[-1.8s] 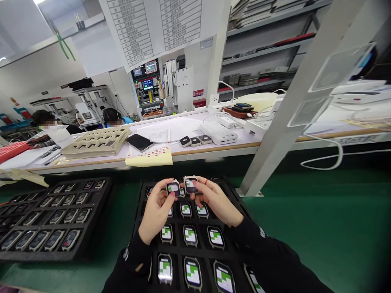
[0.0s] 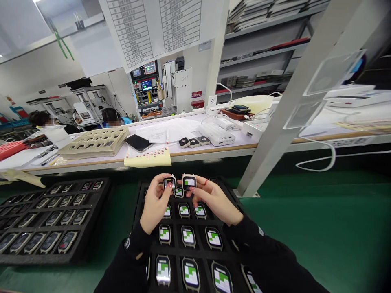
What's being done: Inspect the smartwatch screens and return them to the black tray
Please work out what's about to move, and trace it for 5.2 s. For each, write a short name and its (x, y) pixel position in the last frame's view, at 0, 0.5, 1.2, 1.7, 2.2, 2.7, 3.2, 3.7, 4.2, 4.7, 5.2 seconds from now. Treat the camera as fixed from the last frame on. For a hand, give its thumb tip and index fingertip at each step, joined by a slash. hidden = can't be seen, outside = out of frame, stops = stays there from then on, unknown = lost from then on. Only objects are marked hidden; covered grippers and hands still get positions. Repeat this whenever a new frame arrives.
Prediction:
square smartwatch with silver case: (169, 184) (171, 185) (167, 184) (166, 191) hidden hidden hidden hidden (163, 194) stops
square smartwatch with silver case: (189, 182) (189, 182) (189, 184) (190, 186) (190, 187) (187, 189) (178, 187) (178, 188) (167, 168) (166, 163) (166, 161)
left hand: (172, 184)/(170, 176) (176, 190)/(172, 178) (171, 191)/(168, 177) (166, 196)/(166, 183) (186, 198)/(180, 176) (188, 199)/(186, 178) (182, 197)/(175, 176) (185, 200)/(177, 179) (171, 178)/(163, 161) (171, 173)/(165, 155) (171, 169)/(164, 151)
right hand: (189, 186)/(182, 177) (188, 187)/(182, 177) (190, 188)/(183, 178) (193, 181)/(184, 180) (189, 186)/(184, 183) (193, 181)/(183, 185) (189, 188)/(183, 179) (185, 192)/(183, 196) (194, 183)/(192, 179) (194, 186)/(190, 176) (194, 185)/(189, 177)

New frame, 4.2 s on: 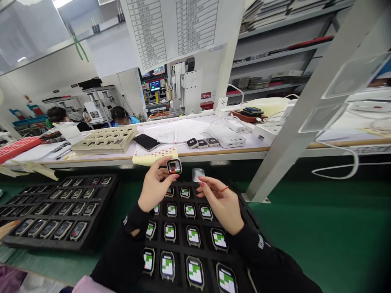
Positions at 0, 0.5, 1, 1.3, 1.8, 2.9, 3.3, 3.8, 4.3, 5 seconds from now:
square smartwatch with silver case: (175, 167) (175, 162) (175, 159) (170, 154) (164, 142) (188, 197) (189, 197) (189, 198) (191, 200) (192, 201)
clear screen protective film: (198, 174) (197, 173) (196, 174) (196, 174) (196, 175) (190, 196) (190, 197) (190, 197) hidden hidden
left hand: (179, 176)/(172, 160) (180, 171)/(174, 153) (179, 168)/(173, 150) (175, 162)/(168, 145) (169, 150)/(162, 137) (191, 207)/(184, 187) (193, 207)/(188, 189) (191, 207)/(189, 189) (195, 213)/(188, 190) (193, 211)/(191, 189)
right hand: (202, 183)/(200, 179) (201, 185)/(197, 176) (202, 185)/(197, 176) (201, 185)/(195, 177) (202, 186)/(196, 177) (199, 194)/(195, 196) (195, 196)/(194, 201) (194, 195)/(194, 200) (202, 191)/(198, 188) (196, 201)/(185, 192)

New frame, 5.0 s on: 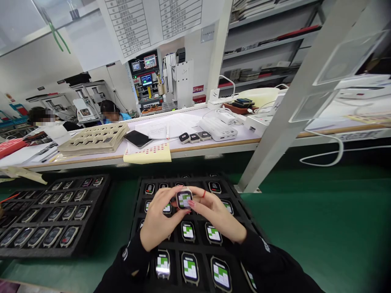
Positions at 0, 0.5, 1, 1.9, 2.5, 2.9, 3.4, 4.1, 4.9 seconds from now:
square smartwatch with silver case: (184, 199) (182, 196) (187, 188) (191, 186) (195, 188) hidden hidden hidden hidden
smartwatch with green-white screen: (148, 206) (148, 206) (148, 206) (148, 206) (148, 206) (147, 209) (142, 203) (163, 207) (172, 191)
smartwatch with green-white screen: (178, 190) (178, 190) (178, 190) (178, 190) (178, 190) (178, 190) (176, 191) (187, 207) (188, 191)
left hand: (186, 209)/(183, 187) (183, 207)/(179, 183) (159, 218)/(161, 200) (148, 215)/(153, 207) (148, 202)/(150, 202) (143, 199)/(148, 203) (143, 191)/(147, 193) (166, 200)/(167, 188) (174, 191)/(175, 182)
right hand: (187, 200)/(177, 190) (182, 204)/(175, 190) (185, 191)/(183, 178) (188, 195)/(186, 181) (189, 175)/(190, 178) (175, 185)/(178, 183) (174, 184)/(177, 184) (181, 195)/(181, 188) (188, 195)/(184, 185)

